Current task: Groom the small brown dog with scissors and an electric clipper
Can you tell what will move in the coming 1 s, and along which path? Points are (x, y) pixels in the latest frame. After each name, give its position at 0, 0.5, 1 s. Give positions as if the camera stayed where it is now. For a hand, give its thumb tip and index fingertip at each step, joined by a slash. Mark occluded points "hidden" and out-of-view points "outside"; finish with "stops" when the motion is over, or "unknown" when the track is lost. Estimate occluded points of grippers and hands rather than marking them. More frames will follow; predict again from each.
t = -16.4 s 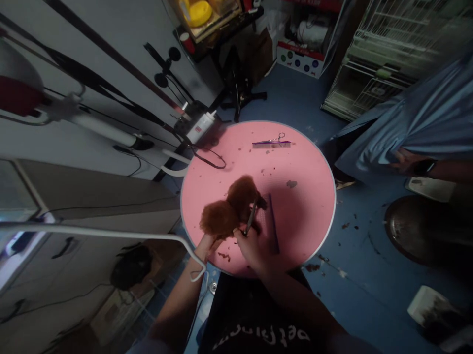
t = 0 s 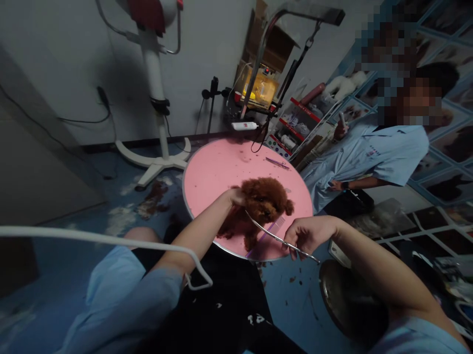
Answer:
curved silver grooming scissors: (279, 239) (266, 237) (258, 278)
right hand: (310, 268)/(292, 257) (283, 267)/(274, 258) (256, 276)/(256, 273)

